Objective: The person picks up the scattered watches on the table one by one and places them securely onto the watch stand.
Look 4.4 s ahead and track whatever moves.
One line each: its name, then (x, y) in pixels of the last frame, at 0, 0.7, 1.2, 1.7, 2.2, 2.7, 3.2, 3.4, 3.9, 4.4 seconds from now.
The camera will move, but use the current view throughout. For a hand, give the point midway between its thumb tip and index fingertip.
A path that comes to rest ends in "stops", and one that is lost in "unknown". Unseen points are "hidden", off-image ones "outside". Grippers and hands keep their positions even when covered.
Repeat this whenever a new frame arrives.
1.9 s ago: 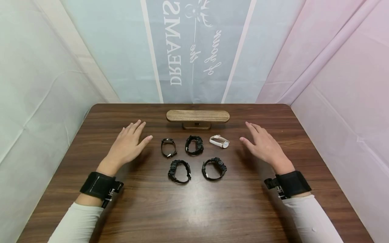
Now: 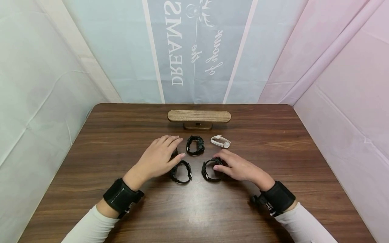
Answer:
black digital sports watch: (213, 169) (208, 155) (200, 152) (198, 150) (194, 150) (195, 152) (196, 153) (196, 153) (197, 152) (204, 147)
left hand: (185, 148) (196, 148) (195, 150) (191, 147) (190, 143) (194, 143) (196, 144) (196, 144) (196, 140) (184, 126)
right hand: (216, 164) (208, 155) (200, 154) (199, 153) (201, 157) (197, 158) (197, 158) (196, 158) (197, 156) (205, 151)

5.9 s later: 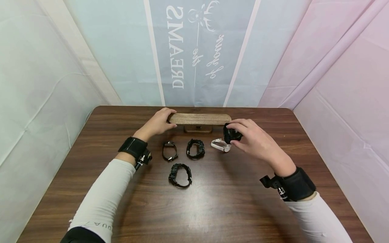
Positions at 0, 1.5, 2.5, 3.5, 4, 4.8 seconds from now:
black digital sports watch: (232, 133) (238, 122) (229, 121) (221, 121) (217, 121) (210, 120)
right hand: (233, 135) (238, 122) (229, 121) (221, 122) (217, 122) (209, 121)

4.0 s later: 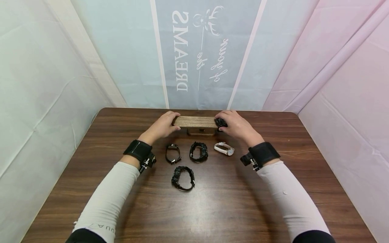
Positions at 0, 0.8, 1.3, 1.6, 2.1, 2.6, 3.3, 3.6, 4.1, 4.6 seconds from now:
black digital sports watch: (221, 124) (213, 123) (210, 123) stops
left hand: (182, 122) (182, 121) (182, 121) (182, 121) (182, 120) (182, 121) (182, 121) (182, 121) (182, 121) (179, 130)
right hand: (220, 124) (212, 124) (209, 123) (208, 123) (207, 123) (206, 123) (206, 122) (207, 122) (214, 123) (211, 130)

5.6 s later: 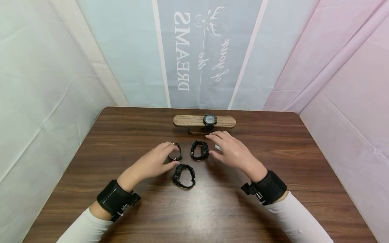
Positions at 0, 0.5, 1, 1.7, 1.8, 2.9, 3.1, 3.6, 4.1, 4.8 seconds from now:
black digital sports watch: (184, 176) (184, 176) (184, 176) (183, 176) (183, 176) (193, 163) (194, 162) (195, 160) stops
left hand: (181, 158) (182, 167) (184, 174) (183, 176) (183, 175) (194, 163) (195, 162) (198, 161) (199, 159) (201, 161)
right hand: (210, 145) (210, 151) (209, 156) (208, 158) (208, 158) (202, 161) (201, 163) (201, 162) (203, 161) (204, 161)

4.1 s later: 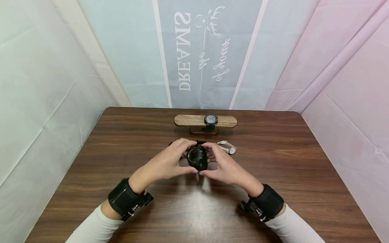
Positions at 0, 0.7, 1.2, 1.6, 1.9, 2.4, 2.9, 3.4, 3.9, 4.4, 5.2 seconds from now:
black digital sports watch: (197, 158) (196, 158) (196, 159) (195, 158) (194, 158) (192, 158) (187, 154) (180, 148) (174, 142) (170, 134) (166, 123)
left hand: (199, 158) (201, 160) (200, 160) (200, 160) (199, 160) (198, 159) (193, 155) (186, 149) (180, 142) (175, 134) (171, 123)
right hand: (204, 160) (204, 161) (203, 161) (201, 160) (200, 161) (199, 160) (202, 157) (210, 153) (216, 149) (222, 143) (235, 131)

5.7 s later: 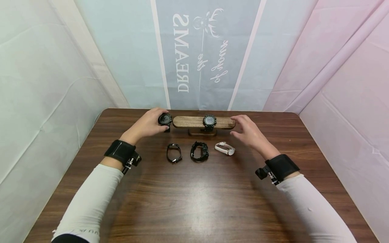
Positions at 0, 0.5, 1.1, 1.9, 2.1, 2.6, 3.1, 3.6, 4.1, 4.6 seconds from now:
black digital sports watch: (165, 122) (168, 121) (171, 120) (177, 121) (177, 121) (180, 122) (182, 122) (186, 122) (190, 122) (193, 122)
left hand: (170, 120) (173, 118) (176, 118) (181, 119) (183, 119) (185, 120) (187, 120) (191, 120) (196, 121) (198, 121)

